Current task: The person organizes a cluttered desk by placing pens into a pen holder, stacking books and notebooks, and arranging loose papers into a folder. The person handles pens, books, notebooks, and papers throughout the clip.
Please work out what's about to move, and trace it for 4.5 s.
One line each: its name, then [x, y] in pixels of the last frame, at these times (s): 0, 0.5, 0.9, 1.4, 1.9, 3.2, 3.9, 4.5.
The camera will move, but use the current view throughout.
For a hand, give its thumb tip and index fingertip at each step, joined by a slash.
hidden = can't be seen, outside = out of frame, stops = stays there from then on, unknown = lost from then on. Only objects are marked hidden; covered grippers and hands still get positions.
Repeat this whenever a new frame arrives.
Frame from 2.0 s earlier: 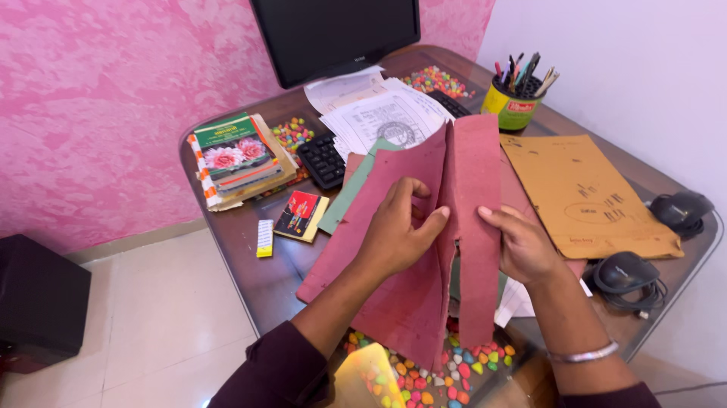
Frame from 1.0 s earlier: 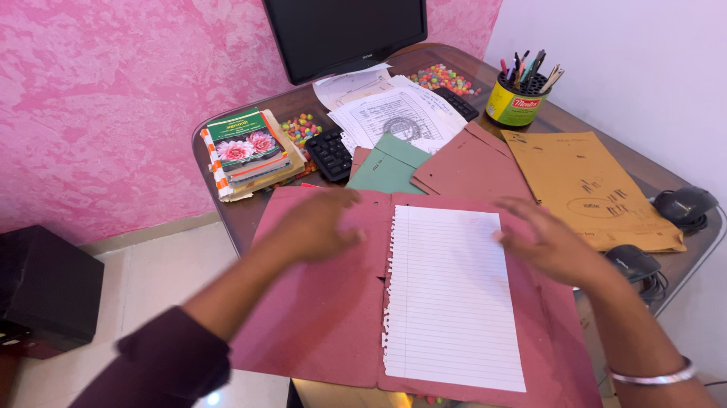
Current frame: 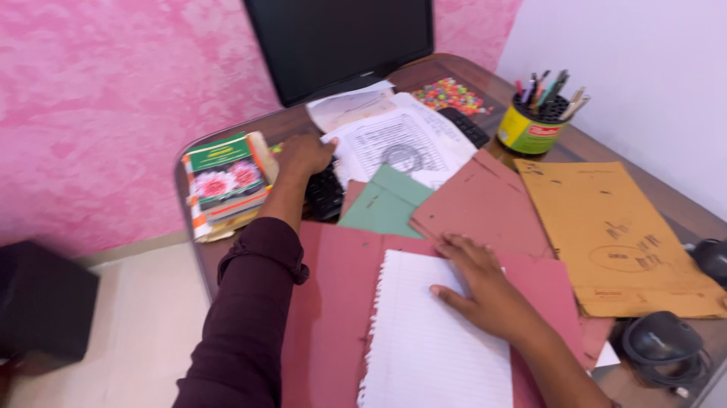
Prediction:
pink card folder: [375, 329] [357, 332] stops
stack of printed papers with round seal: [398, 150] [395, 137] [393, 68] [394, 157] [396, 170] [392, 171] [400, 112] hidden
left hand: [335, 140]/[314, 138] [374, 138]/[370, 124] [344, 40]/[335, 43] [363, 137]/[363, 129] [366, 149]/[362, 135] [380, 154]/[369, 120] [386, 80]/[386, 58] unknown

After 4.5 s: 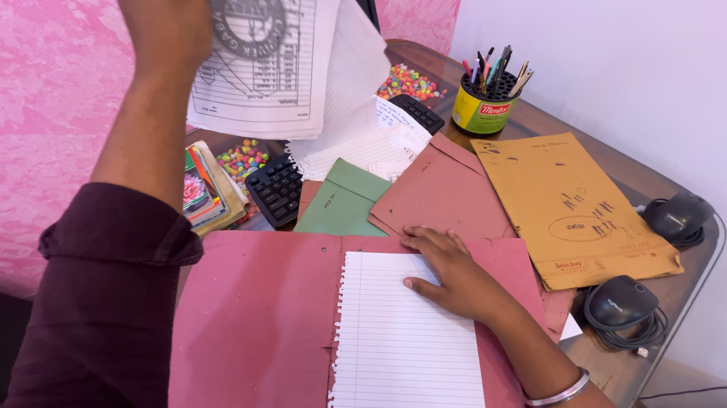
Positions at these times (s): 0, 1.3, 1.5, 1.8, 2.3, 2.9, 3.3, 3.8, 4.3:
stack of printed papers with round seal: hidden [350, 157] [345, 161] [337, 161] [316, 183] [356, 270] stops
handwritten notebook sheet: hidden hidden hidden hidden [309, 212] [328, 221] [295, 165] [281, 111] [369, 184]
right hand: [407, 282]/[404, 242] [408, 276]/[409, 238] [409, 278]/[411, 238] [407, 280]/[408, 237] [403, 280]/[404, 240] [405, 281]/[404, 238] [407, 280]/[406, 241] [418, 252]/[421, 248] [459, 220]/[487, 210]

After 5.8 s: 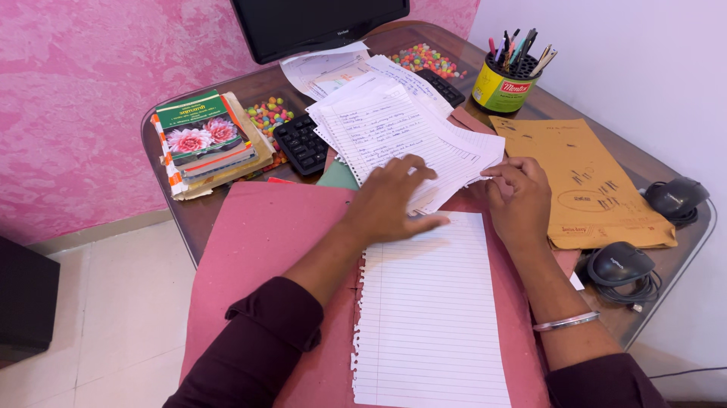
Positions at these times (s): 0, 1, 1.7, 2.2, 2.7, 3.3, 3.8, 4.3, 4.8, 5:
pink card folder: [354, 298] [354, 298] [354, 298] [354, 298] [354, 298] [354, 298] [354, 298] [357, 289] [367, 268] [367, 268]
stack of printed papers with round seal: [445, 161] [445, 161] [445, 161] [445, 161] [445, 161] [456, 159] [422, 134] [355, 108] stops
blank lined sheet with torn edge: [475, 156] [487, 162] [400, 70] [382, 120] [390, 125] [393, 119] [396, 108] [398, 102] stops
left hand: [435, 213]/[430, 178] [441, 198]/[446, 172] [387, 135]/[393, 122] [361, 169]/[376, 153] [362, 156]/[352, 141] [403, 165]/[367, 156] [363, 131]/[351, 126] [396, 181]/[395, 161] [372, 158]/[385, 149] [377, 147]/[387, 145]
right hand: [490, 185]/[486, 175] [499, 181]/[496, 170] [504, 175]/[513, 158] [463, 200]/[462, 195] [450, 212]/[450, 200] [448, 219]/[453, 201] [442, 225]/[449, 199] [447, 223]/[468, 199] [467, 205]/[483, 203] [466, 206]/[482, 201]

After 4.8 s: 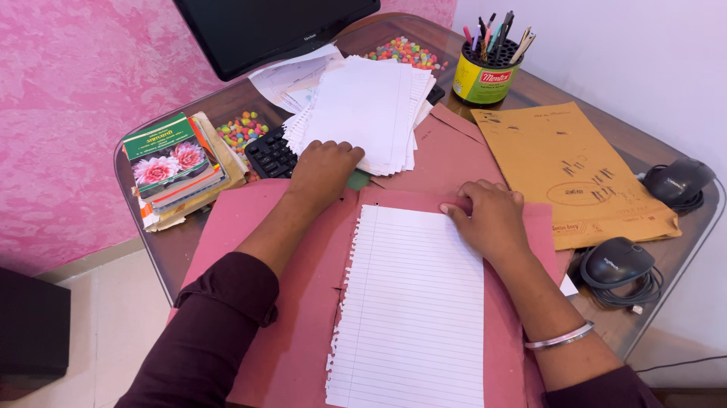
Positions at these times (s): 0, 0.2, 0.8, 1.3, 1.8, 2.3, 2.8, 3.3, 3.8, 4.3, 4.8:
pink card folder: [338, 290] [337, 291] [324, 314] [289, 331] stops
blank lined sheet with torn edge: [361, 111] [364, 113] [368, 136] [383, 116] [447, 153] [424, 291] [438, 240] [388, 296] [386, 320] [387, 322] [391, 325]
left hand: [341, 170]/[354, 160] [343, 160]/[354, 157] [356, 184]/[347, 183] [330, 151]/[322, 140] [347, 163]/[350, 158] [386, 194]/[389, 193] [374, 176]/[377, 171] [370, 218]/[362, 208] [374, 239]/[370, 212] [374, 240]/[370, 218] [374, 241]/[365, 227]
right hand: [443, 211]/[460, 207] [442, 212]/[459, 205] [440, 212]/[449, 192] [427, 210]/[432, 195] [466, 194]/[468, 175] [497, 180]/[437, 199] [490, 179]/[477, 165] [468, 186]/[466, 194] [460, 196]/[459, 203] stops

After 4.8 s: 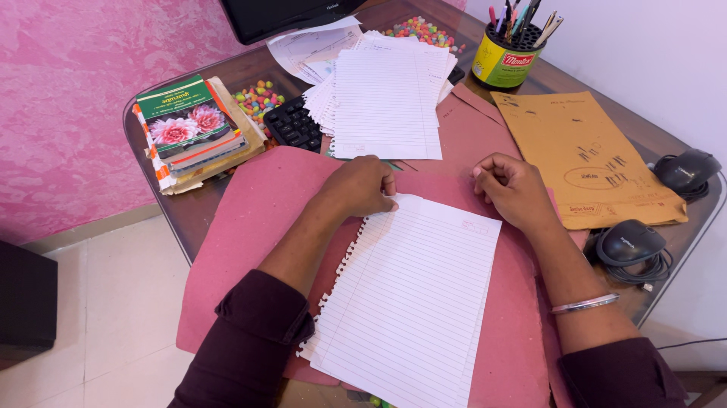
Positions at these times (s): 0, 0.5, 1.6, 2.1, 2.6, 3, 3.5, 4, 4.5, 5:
blank lined sheet with torn edge: [406, 292] [417, 292] [419, 290] [429, 277] stops
blank lined sheet with torn edge: [386, 102] [386, 102] [386, 102] [386, 102] [386, 102] [386, 102] [381, 102] [415, 114] [445, 155] [366, 80]
left hand: [392, 211]/[384, 197] [391, 212]/[383, 199] [388, 191]/[395, 185] [394, 184]/[396, 173] [344, 144]/[317, 143] [353, 150]/[335, 133] [363, 141]/[363, 138] [382, 148]/[390, 147] [376, 156]/[393, 131] [334, 102]/[339, 129]
right hand: [476, 172]/[475, 180] [477, 172]/[475, 181] [455, 200]/[461, 192] [463, 197]/[468, 190] [463, 192]/[469, 184] [462, 194]/[466, 186] [462, 192]/[466, 184] [481, 166]/[512, 108] [508, 152]/[495, 136] [507, 146]/[524, 120]

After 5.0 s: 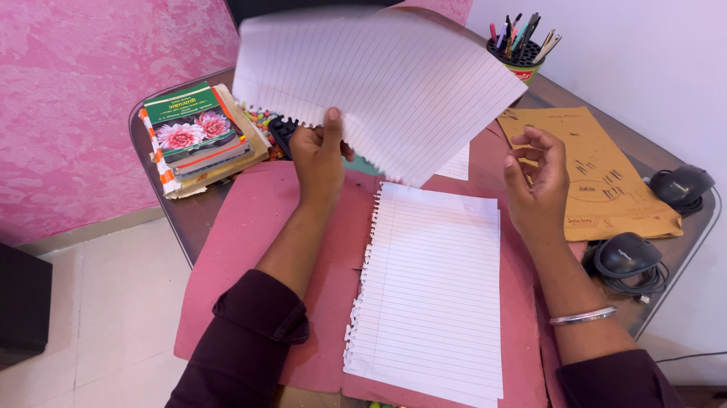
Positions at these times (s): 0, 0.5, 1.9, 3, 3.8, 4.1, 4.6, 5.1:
handwritten notebook sheet: [457, 165] [457, 165] [457, 165] [432, 127] [445, 157] [446, 158] [442, 227] [434, 241]
blank lined sheet with torn edge: [375, 91] [444, 207] [423, 277] [420, 283] stops
left hand: [341, 111]/[345, 137] [403, 181]/[394, 192] [388, 186]/[388, 175] [391, 172]/[403, 171] [374, 138]/[357, 131] [372, 144]/[349, 119] [382, 171]/[384, 134] [382, 161]/[384, 150]
right hand: [509, 159]/[525, 133] [521, 156]/[504, 152] [474, 180]/[474, 179] [486, 177]/[504, 134] [544, 171]/[507, 182] [546, 175]/[510, 182] [497, 167]/[506, 136] [487, 176]/[485, 166]

